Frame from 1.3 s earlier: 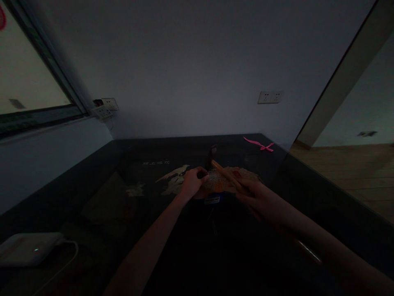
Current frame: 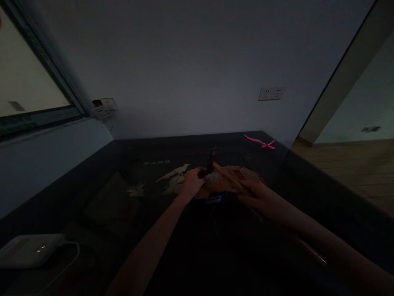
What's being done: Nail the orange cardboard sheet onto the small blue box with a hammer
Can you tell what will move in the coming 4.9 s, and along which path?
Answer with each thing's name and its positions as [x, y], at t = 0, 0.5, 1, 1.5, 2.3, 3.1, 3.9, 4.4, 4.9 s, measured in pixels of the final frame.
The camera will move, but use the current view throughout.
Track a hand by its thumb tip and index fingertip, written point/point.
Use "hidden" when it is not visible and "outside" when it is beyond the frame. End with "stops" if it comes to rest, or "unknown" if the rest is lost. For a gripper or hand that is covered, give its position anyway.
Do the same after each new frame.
wooden-handled claw hammer: [238, 185] [239, 182] [238, 182] [236, 187] [237, 186] [236, 186] [249, 183] [258, 186] [256, 187]
left hand: [208, 176]/[208, 174] [208, 177]/[208, 175] [208, 177]/[208, 174] [208, 178]/[208, 174] [207, 178]/[208, 174] [207, 179]/[207, 174] [209, 178]/[210, 174] [222, 183]/[224, 180] [211, 212]/[211, 210]
right hand: [238, 196]/[231, 191] [236, 195]/[230, 190] [236, 194]/[229, 188] [236, 197]/[230, 192] [236, 195]/[231, 193] [235, 196]/[231, 194] [248, 196]/[240, 188] [253, 196]/[245, 187] [252, 198]/[244, 190]

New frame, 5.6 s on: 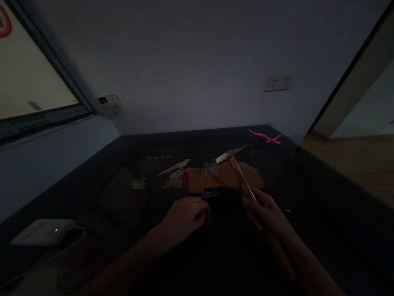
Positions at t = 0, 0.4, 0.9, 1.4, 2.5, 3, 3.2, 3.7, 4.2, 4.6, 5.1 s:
wooden-handled claw hammer: [246, 187] [243, 187] [241, 187] [241, 188] [234, 179] [237, 178] [233, 175] [232, 180] [234, 182] stops
small metal nail: [209, 214] [207, 163] [207, 167] [207, 168] hidden [208, 168] [206, 168] hidden hidden hidden hidden
left hand: [202, 214]/[208, 212] [205, 163]/[205, 164] [206, 168]/[207, 168] [206, 170]/[207, 169] [206, 171]/[207, 169] [206, 172]/[207, 169] [206, 172]/[207, 169] [206, 171]/[207, 169] stops
right hand: [241, 198]/[236, 188] [238, 198]/[233, 189] [236, 198]/[232, 189] [235, 199]/[231, 190] [233, 189]/[224, 182] [233, 188]/[225, 183] [230, 187]/[223, 181] [229, 188]/[223, 185] [232, 192]/[226, 188] stops

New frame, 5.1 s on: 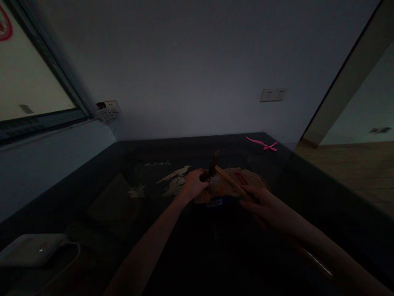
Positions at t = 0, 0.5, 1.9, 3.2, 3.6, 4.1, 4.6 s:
wooden-handled claw hammer: [240, 191] [240, 190] [241, 187] [253, 194] stops
left hand: [207, 181]/[211, 177] [207, 179]/[211, 174] [207, 181]/[209, 175] [206, 179]/[209, 172] [222, 221]/[227, 223] [218, 232]/[219, 228] [219, 223]/[220, 222]
right hand: [241, 202]/[233, 197] [240, 202]/[232, 197] [239, 200]/[231, 195] [249, 206]/[243, 196] stops

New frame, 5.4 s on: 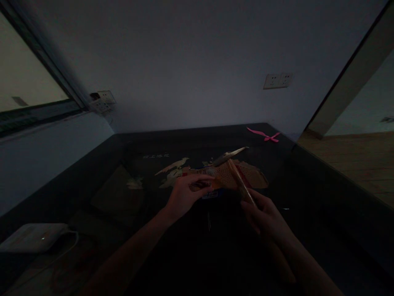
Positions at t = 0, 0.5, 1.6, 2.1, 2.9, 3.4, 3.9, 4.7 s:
wooden-handled claw hammer: [245, 189] [246, 188] [249, 177] [240, 178] [239, 180] [237, 182] [234, 187] [234, 187]
small metal nail: [215, 180] [210, 164] [209, 167] [210, 167] [210, 168] [210, 168] hidden hidden
left hand: [213, 189]/[214, 181] [210, 164]/[208, 163] [209, 171]/[209, 170] stops
right hand: [239, 201]/[235, 190] [241, 199]/[237, 188] [243, 191]/[238, 178] [237, 197]/[228, 186] [237, 195]/[229, 188] [237, 196]/[229, 189] [236, 199]/[228, 193] [235, 199]/[230, 195]

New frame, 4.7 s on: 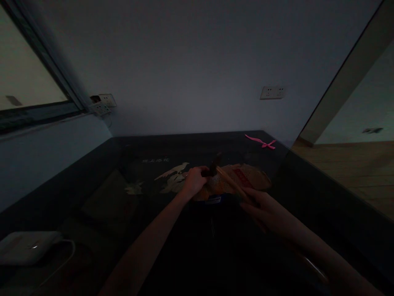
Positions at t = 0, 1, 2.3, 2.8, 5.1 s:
wooden-handled claw hammer: [240, 192] [253, 188] [254, 192] [253, 192] [246, 189]
small metal nail: hidden hidden [226, 225] [225, 210] hidden
left hand: [211, 177]/[213, 173] [206, 161]/[207, 157] [220, 224]/[221, 224] [221, 208]/[217, 201] [216, 177]/[216, 174]
right hand: [242, 203]/[236, 200] [250, 201]/[244, 191] [249, 204]/[243, 195] [248, 204]/[242, 195] [246, 202]/[240, 196]

